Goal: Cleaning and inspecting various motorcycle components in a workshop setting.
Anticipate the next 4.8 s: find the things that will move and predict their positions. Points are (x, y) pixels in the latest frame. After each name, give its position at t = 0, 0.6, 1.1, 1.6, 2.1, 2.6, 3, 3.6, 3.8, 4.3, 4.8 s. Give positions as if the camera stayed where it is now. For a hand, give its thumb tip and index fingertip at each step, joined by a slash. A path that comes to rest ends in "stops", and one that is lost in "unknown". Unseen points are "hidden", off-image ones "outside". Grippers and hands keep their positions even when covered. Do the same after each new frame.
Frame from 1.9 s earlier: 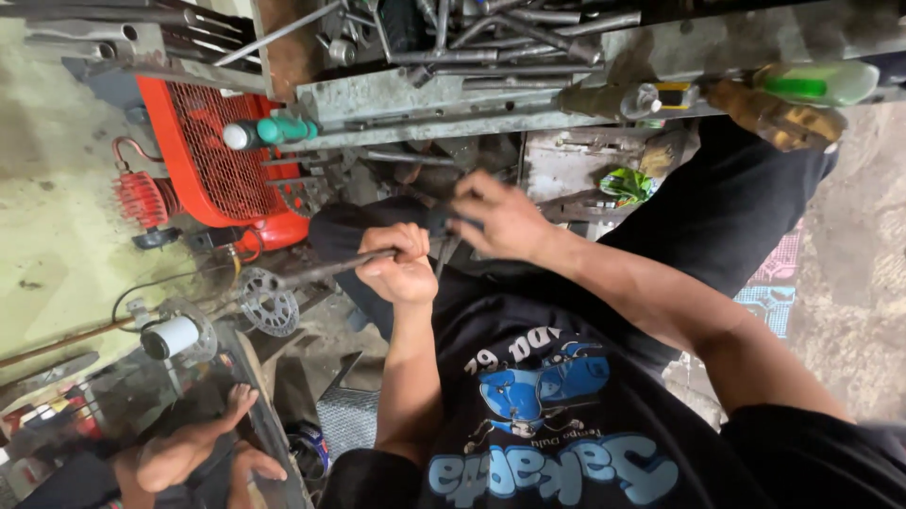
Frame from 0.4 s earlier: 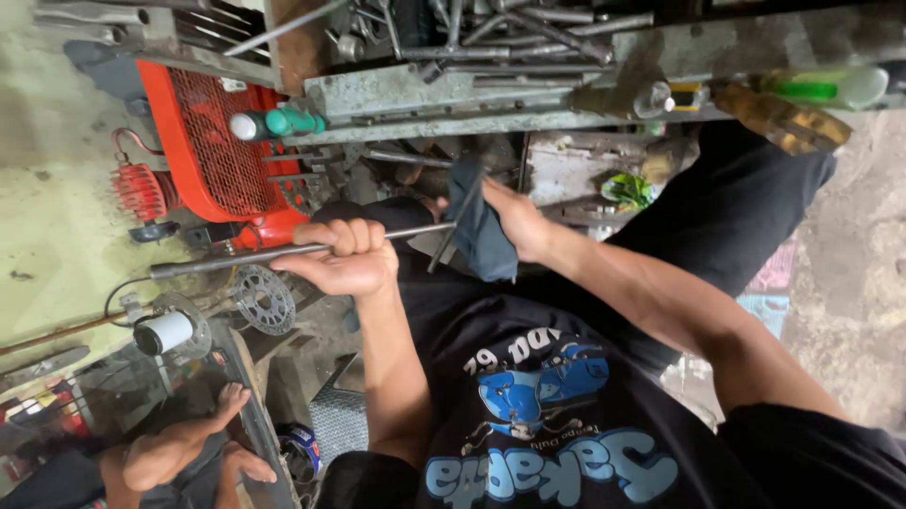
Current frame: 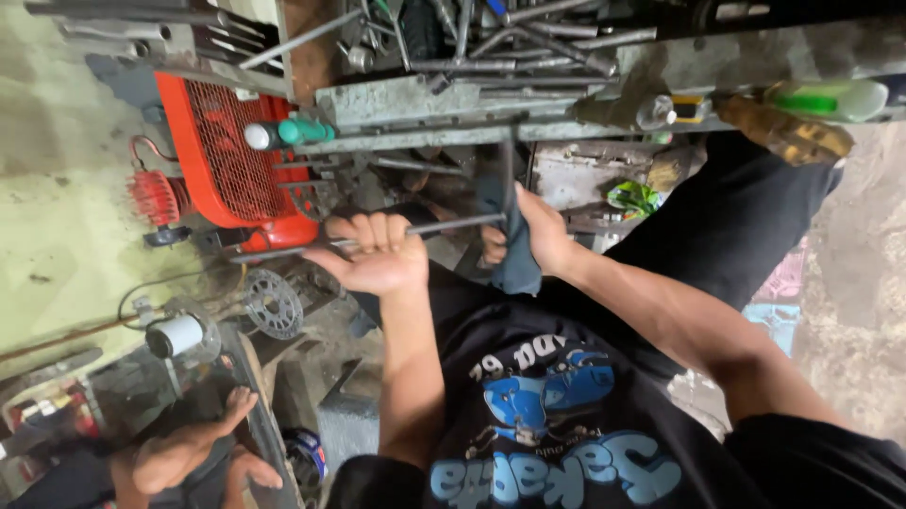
metal T-handle socket wrench: (375, 238) (472, 249) (474, 244) (474, 226) (482, 244) (477, 242) (473, 232) (459, 284) (459, 287) (440, 270) (457, 265)
blue-gray cleaning rag: (512, 243) (502, 248) (537, 222) (486, 215) (467, 241) (479, 247) (470, 244) (474, 277) (468, 277) (464, 269) (444, 271)
left hand: (299, 260)/(349, 242) (464, 249)/(463, 237) (403, 230)/(416, 228) (407, 237)/(420, 233) (414, 247)/(430, 247) (445, 280)/(434, 271) (467, 295)/(456, 287) (456, 238)/(441, 216) (428, 252)/(417, 222) (439, 276)/(403, 272) (434, 280)/(421, 277)
right hand: (520, 185)/(492, 209) (496, 254)/(500, 237) (543, 206)/(507, 183) (489, 251)/(498, 183) (475, 278)/(462, 218) (479, 265)/(470, 236) (467, 263)/(467, 227) (468, 293)/(458, 259) (457, 295)/(454, 261) (461, 284)/(452, 260) (445, 289)/(428, 257)

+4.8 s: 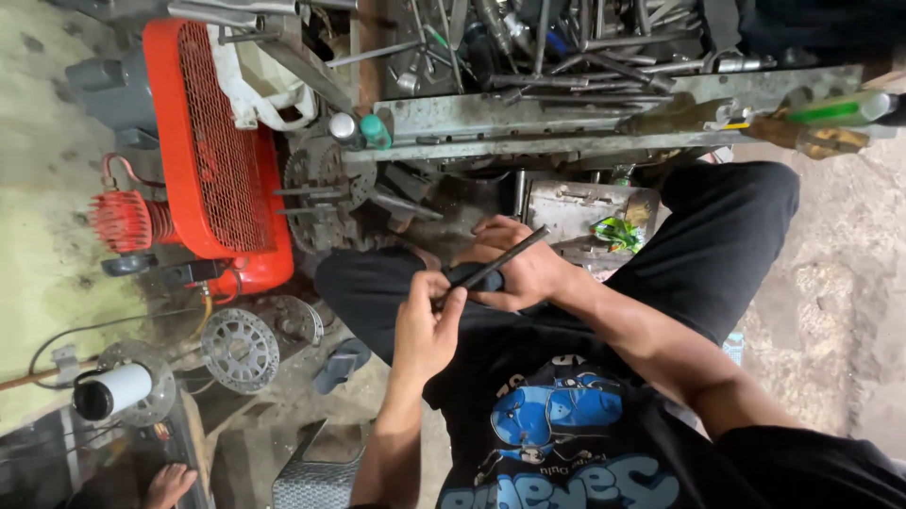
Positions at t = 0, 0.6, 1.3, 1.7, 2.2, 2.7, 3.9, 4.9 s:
metal T-handle socket wrench: (486, 271) (465, 262) (454, 257) (465, 249) (486, 283) (447, 259) (382, 252) outside
blue-gray cleaning rag: (474, 277) (497, 254) (487, 254) (456, 264) (490, 300) (506, 267) (525, 224) (531, 246)
left hand: (461, 288)/(445, 286) (432, 288)/(423, 292) (434, 296)/(422, 289) (504, 315)/(495, 286) (481, 307)/(457, 282) (405, 263)/(391, 263) (257, 352)/(262, 347) outside
right hand: (474, 296)/(459, 262) (496, 272)/(484, 241) (478, 269)/(471, 242) (471, 285)/(450, 246) (475, 310)/(465, 290) (497, 283)/(499, 265) (523, 182)/(507, 207) (513, 220)/(512, 236)

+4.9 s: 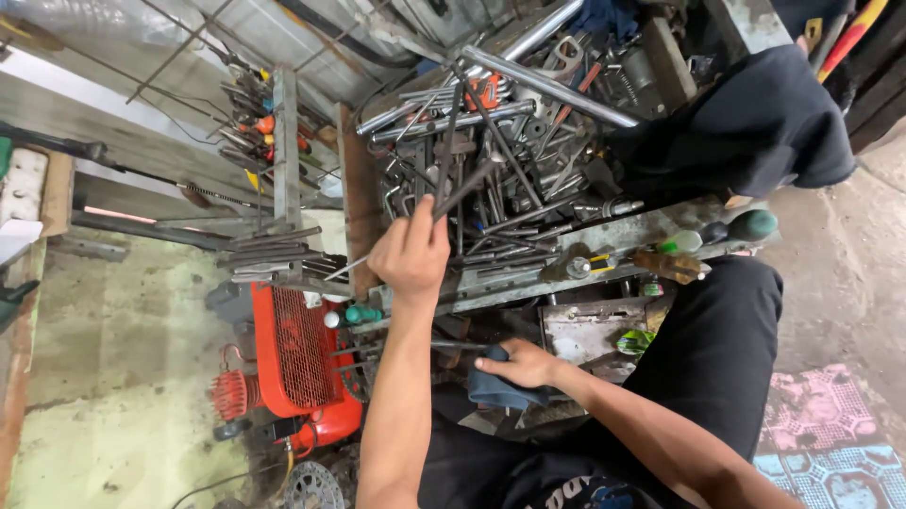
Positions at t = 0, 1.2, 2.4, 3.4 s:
metal T-handle socket wrench: (450, 202) (494, 235) hidden hidden
blue-gray cleaning rag: (503, 385) (505, 380) (476, 380) (315, 177)
left hand: (433, 205)/(422, 195) (479, 256)/(476, 224) (468, 367)/(464, 366) (530, 387)/(524, 377)
right hand: (479, 364)/(489, 377) (478, 364)/(492, 360) (475, 415)/(477, 361) (320, 188)/(299, 164)

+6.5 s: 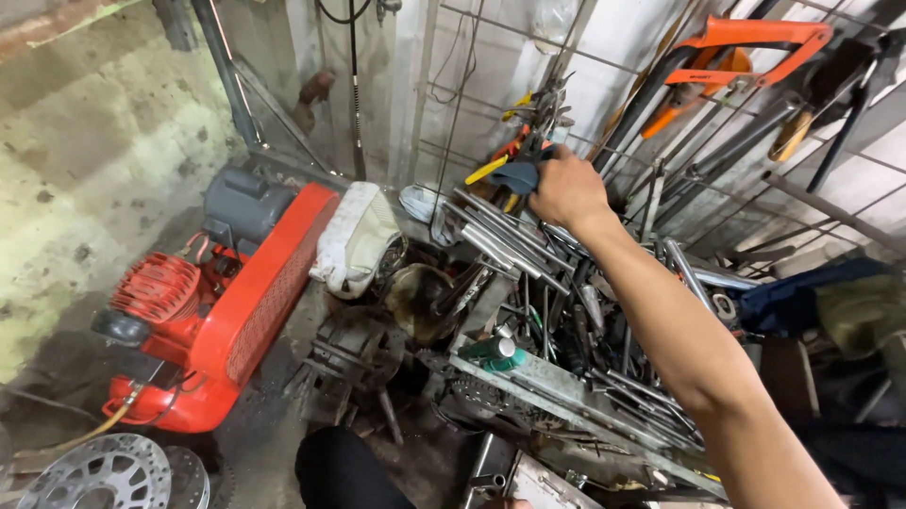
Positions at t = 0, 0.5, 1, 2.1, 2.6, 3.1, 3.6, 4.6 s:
blue-gray cleaning rag: (518, 175) (499, 178) (513, 192) (528, 218) (545, 236) (543, 229) (575, 234) (546, 220)
right hand: (538, 192)/(545, 179) (533, 196)/(512, 170) (542, 204)/(520, 184) (547, 234)/(526, 209) (577, 255)/(543, 236) (557, 251)/(536, 225) (600, 250)/(581, 223) (573, 239)/(553, 205)

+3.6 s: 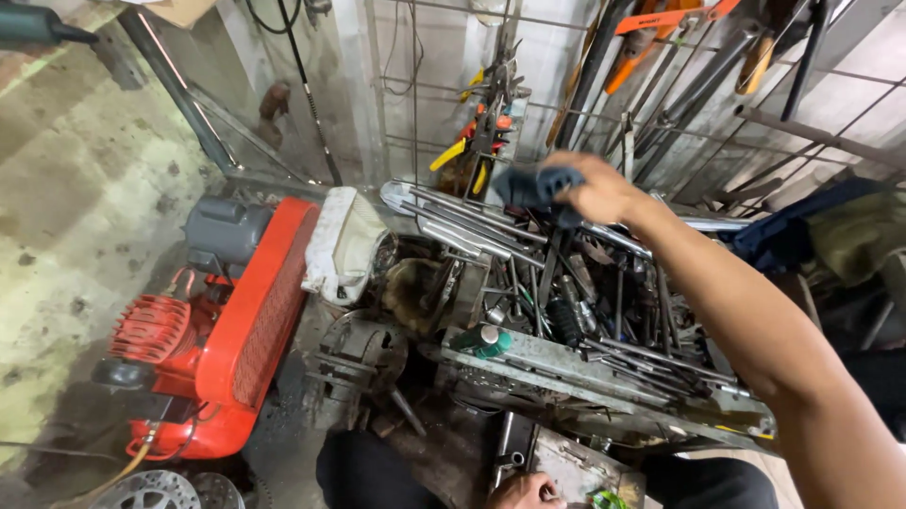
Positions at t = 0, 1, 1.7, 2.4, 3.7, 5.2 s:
blue-gray cleaning rag: (535, 191) (503, 183) (497, 170) (532, 189) (447, 175) (550, 132)
left hand: (564, 504)/(553, 492) (564, 508)/(554, 500) (562, 495)/(550, 486) (484, 451)/(474, 446) (374, 431)/(335, 425) (368, 425)/(327, 416)
right hand: (562, 202)/(539, 178) (534, 197)/(507, 166) (529, 185)/(502, 155) (561, 198)/(529, 175) (475, 182)/(443, 162) (539, 144)/(560, 127)

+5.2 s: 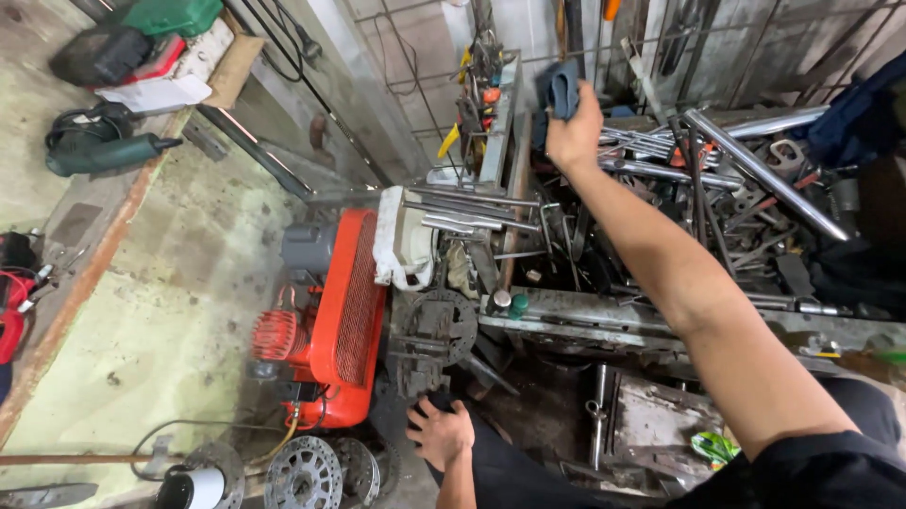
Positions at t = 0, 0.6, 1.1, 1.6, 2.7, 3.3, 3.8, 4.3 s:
blue-gray cleaning rag: (562, 92) (523, 162) (525, 202) (525, 214) (519, 209) (533, 166) (505, 116) (457, 139)
right hand: (554, 107)/(571, 83) (509, 174)/(507, 167) (517, 192)/(505, 186) (520, 191)/(503, 203) (508, 194)/(508, 185) (517, 166)/(517, 154) (525, 136)/(509, 118) (468, 138)/(451, 123)

